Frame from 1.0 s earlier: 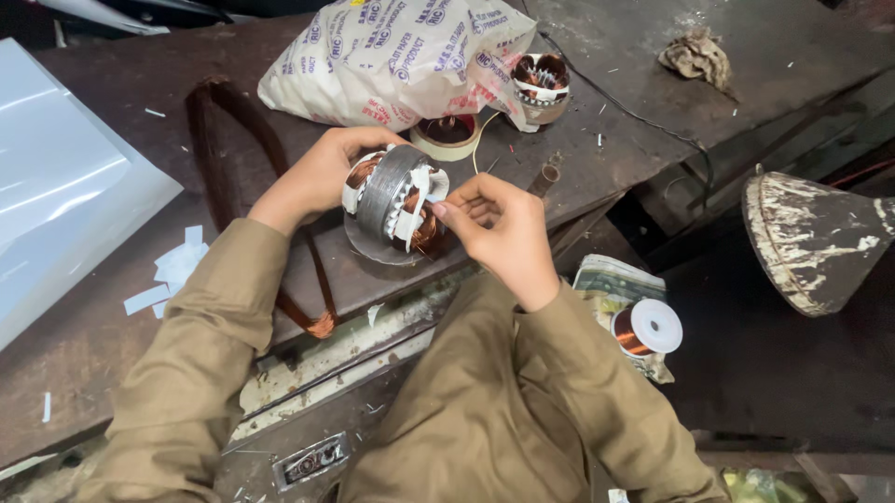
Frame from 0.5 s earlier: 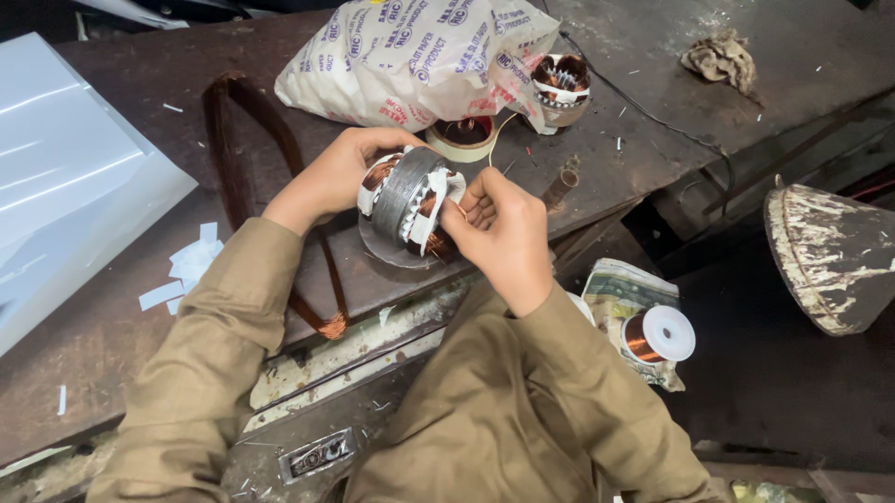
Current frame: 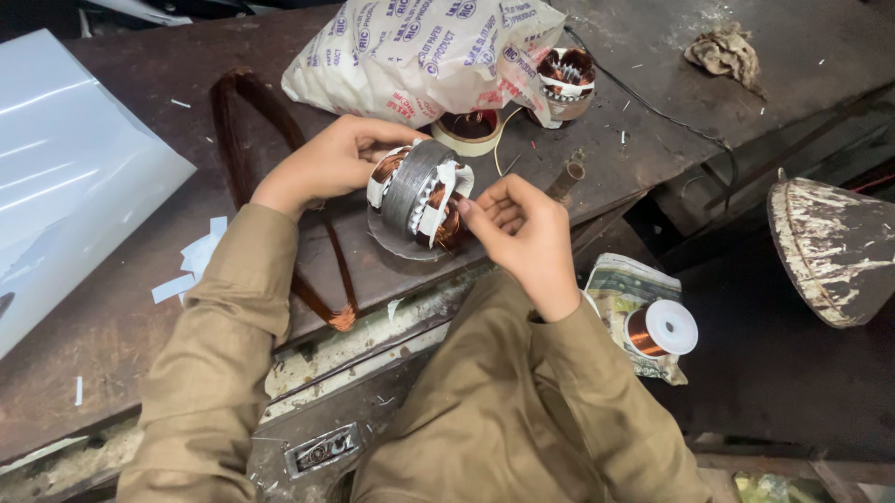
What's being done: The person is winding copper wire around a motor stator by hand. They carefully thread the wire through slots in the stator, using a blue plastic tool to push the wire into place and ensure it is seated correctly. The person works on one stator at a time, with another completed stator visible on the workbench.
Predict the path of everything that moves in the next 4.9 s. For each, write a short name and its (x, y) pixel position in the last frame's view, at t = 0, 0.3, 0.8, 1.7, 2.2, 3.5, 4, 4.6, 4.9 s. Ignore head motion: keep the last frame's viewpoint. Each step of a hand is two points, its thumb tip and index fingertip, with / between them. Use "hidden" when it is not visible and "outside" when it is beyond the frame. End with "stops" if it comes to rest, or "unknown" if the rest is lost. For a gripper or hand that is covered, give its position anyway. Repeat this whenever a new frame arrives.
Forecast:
left hand: (404, 179)/(428, 144) (404, 173)/(424, 140) (417, 172)/(431, 144) (359, 303)/(375, 292) (291, 231)/(317, 214) (395, 207)/(422, 183) (398, 206)/(424, 176) (393, 207)/(415, 180) (403, 202)/(426, 177)
right hand: (464, 207)/(480, 212) (464, 195)/(480, 203) (437, 204)/(446, 146) (453, 200)/(444, 140) (462, 212)/(422, 163) (446, 243)/(449, 216) (450, 252)/(449, 226) (471, 222)/(471, 216) (441, 227)/(444, 215)

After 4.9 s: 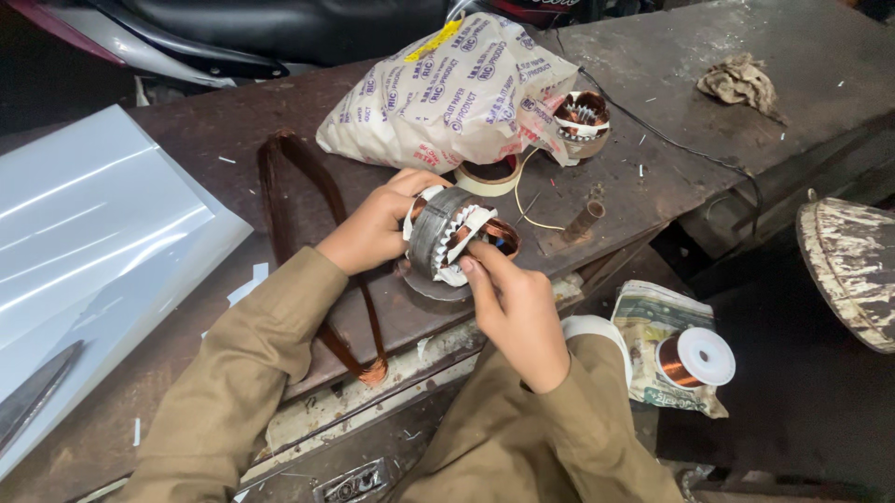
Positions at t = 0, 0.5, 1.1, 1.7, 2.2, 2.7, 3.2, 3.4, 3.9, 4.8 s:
grey motor stator with copper windings and white insulation: (453, 235) (455, 237) (456, 237) (446, 241) (442, 242) (452, 241) (447, 231) (452, 231) (445, 213) (458, 241)
left hand: (431, 241)/(452, 218) (436, 246)/(451, 219) (421, 230)/(438, 216) (405, 234)/(438, 216) (412, 238)/(433, 222) (422, 236)/(436, 217) (429, 223)/(435, 206) (426, 225)/(436, 199) (410, 220)/(422, 197) (429, 229)/(443, 209)
right hand: (467, 265)/(470, 254) (474, 262)/(481, 259) (473, 283)/(472, 260) (462, 286)/(464, 268) (458, 285)/(459, 273) (478, 265)/(481, 251) (464, 265)/(469, 258) (466, 263)/(474, 258) (462, 257)/(467, 241) (480, 279)/(480, 259)

